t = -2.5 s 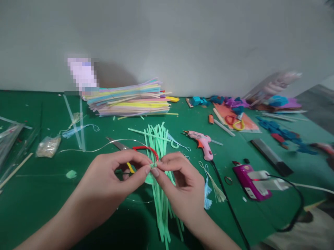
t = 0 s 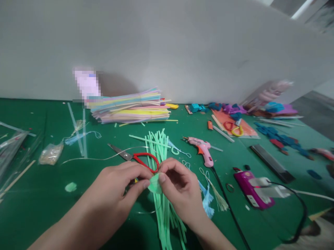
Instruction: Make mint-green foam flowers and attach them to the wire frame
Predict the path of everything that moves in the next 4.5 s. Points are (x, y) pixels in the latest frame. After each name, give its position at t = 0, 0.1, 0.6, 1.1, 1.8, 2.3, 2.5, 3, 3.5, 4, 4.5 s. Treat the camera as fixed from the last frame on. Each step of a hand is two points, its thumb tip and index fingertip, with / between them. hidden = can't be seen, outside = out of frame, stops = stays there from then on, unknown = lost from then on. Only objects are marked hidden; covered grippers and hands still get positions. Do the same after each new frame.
wire frame with mint-green flower pieces: (154, 184) (154, 180) (158, 186) (156, 181) (158, 176) (159, 162) (147, 137) (83, 108) (61, 114) (103, 180) (82, 184)
left hand: (149, 177)/(154, 183) (149, 175)/(154, 181) (152, 178)/(155, 181) (147, 178)/(151, 186) (147, 177)/(154, 184) (114, 191)/(125, 173) (122, 137)/(127, 126) (73, 109)/(94, 118) (51, 121)/(61, 126) (102, 177)/(93, 193) (87, 177)/(87, 193)
right hand: (159, 173)/(159, 176) (162, 169)/(158, 171) (160, 174)/(157, 186) (164, 168)/(155, 180) (152, 178)/(160, 180) (159, 163)/(160, 165) (147, 140)/(147, 138) (61, 105)/(71, 103) (52, 58)/(80, 88) (44, 140)/(69, 152) (125, 109)/(123, 101)

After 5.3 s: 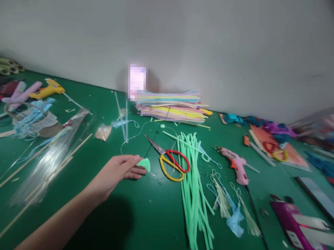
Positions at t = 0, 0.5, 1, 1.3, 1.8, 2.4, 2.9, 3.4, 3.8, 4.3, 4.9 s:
wire frame with mint-green flower pieces: (145, 165) (150, 166) (156, 183) (156, 180) (157, 181) (146, 165) (128, 156) (131, 162) (135, 165) (132, 163) (132, 160)
scissors with red and yellow handles: (165, 155) (165, 155) (165, 155) (165, 155) (165, 155) (165, 155) (178, 159) (178, 176) (177, 197) (171, 198) (173, 193)
left hand: (142, 155)/(145, 160) (148, 164)/(147, 162) (153, 186)/(155, 179) (155, 184)/(158, 178) (160, 185)/(161, 193) (147, 162)/(151, 170) (125, 147)/(135, 159) (125, 153)/(137, 172) (126, 157)/(136, 180) (130, 154)/(137, 170) (130, 154)/(140, 167)

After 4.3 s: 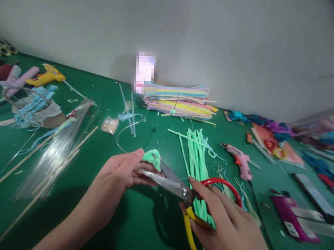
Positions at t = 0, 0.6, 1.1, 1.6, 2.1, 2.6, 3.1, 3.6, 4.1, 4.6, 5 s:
wire frame with mint-green flower pieces: (152, 158) (150, 156) (151, 154) (151, 155) (161, 166) (168, 173) (167, 171) (163, 165) (161, 160) (160, 162) (158, 162)
scissors with red and yellow handles: (189, 194) (191, 190) (193, 181) (206, 169) hidden hidden hidden (211, 187) (241, 201) stops
left hand: (151, 149)/(156, 166) (148, 149)/(158, 163) (147, 150)/(157, 162) (143, 150)/(154, 163) (159, 159)/(165, 176) (168, 174)/(171, 176) (166, 172)/(171, 174) (162, 168)/(169, 168) (164, 167)/(171, 168) (164, 164)/(168, 168) (162, 164)/(164, 175)
right hand: (199, 206)/(190, 181) (208, 200)/(194, 180) (197, 178)/(195, 176) (197, 177)/(208, 171) unknown

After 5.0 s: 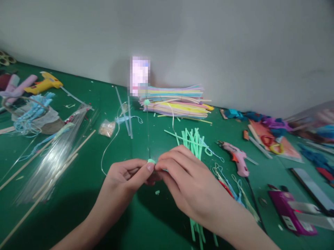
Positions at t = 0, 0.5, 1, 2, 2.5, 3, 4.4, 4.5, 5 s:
wire frame with mint-green flower pieces: (151, 162) (150, 161) (152, 163) (155, 162) (150, 162) (149, 160) (144, 156) (143, 157) (139, 155)
scissors with red and yellow handles: (222, 189) (222, 189) (222, 189) (222, 189) (222, 189) (222, 189) (202, 184) (201, 183) (242, 187)
left hand: (155, 164)/(158, 174) (153, 162)/(156, 169) (157, 164)/(160, 171) (159, 169)/(157, 181) (157, 165)/(158, 171) (153, 160)/(158, 166) (143, 147)/(151, 160) (139, 146)/(150, 161) (131, 146)/(139, 166)
right hand: (166, 173)/(157, 175) (162, 172)/(156, 165) (162, 171)/(159, 171) (159, 172)/(160, 172) (160, 170)/(157, 170) (158, 166)/(155, 166) (212, 199)/(203, 172) (212, 200)/(200, 170) (217, 193)/(217, 174)

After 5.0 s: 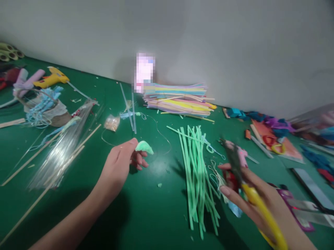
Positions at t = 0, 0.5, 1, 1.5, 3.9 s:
wire frame with mint-green flower pieces: (144, 147) (147, 151) (146, 149) (146, 148) (95, 166)
scissors with red and yellow handles: (242, 181) (186, 169) (184, 167) (184, 165) (203, 165)
left hand: (137, 139)/(144, 157) (141, 145)/(150, 163) (144, 143)/(150, 153) (143, 143)/(150, 151) (93, 163)/(99, 173)
right hand: (218, 185)/(219, 168) (183, 177)/(186, 155) (182, 174)/(184, 153) (188, 170)/(186, 156) (187, 139)/(172, 134)

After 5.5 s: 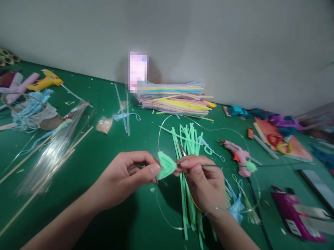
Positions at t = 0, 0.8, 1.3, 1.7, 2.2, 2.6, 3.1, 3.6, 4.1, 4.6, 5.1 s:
wire frame with mint-green flower pieces: (165, 165) (166, 161) (163, 163) (158, 164) (156, 163) (153, 157) (131, 133) (191, 104) (198, 125) (199, 141) (203, 158)
left hand: (162, 167)/(156, 179) (158, 164)/(154, 176) (158, 167)/(151, 183) (157, 168)/(152, 181) (152, 165)/(145, 178) (154, 156)/(151, 159) (130, 134)/(120, 142) (129, 68)/(134, 84) (203, 132)/(195, 145) (197, 143)/(183, 149) (199, 163)/(182, 167)
right hand: (191, 166)/(183, 166) (191, 163)/(184, 162) (187, 166)/(178, 164) (182, 168)/(173, 167) (177, 169)/(169, 166) (167, 179)/(161, 168) (192, 138)/(174, 140) (227, 130)/(205, 138) (197, 178)/(177, 182) (205, 236)/(175, 185) (220, 155)/(193, 185)

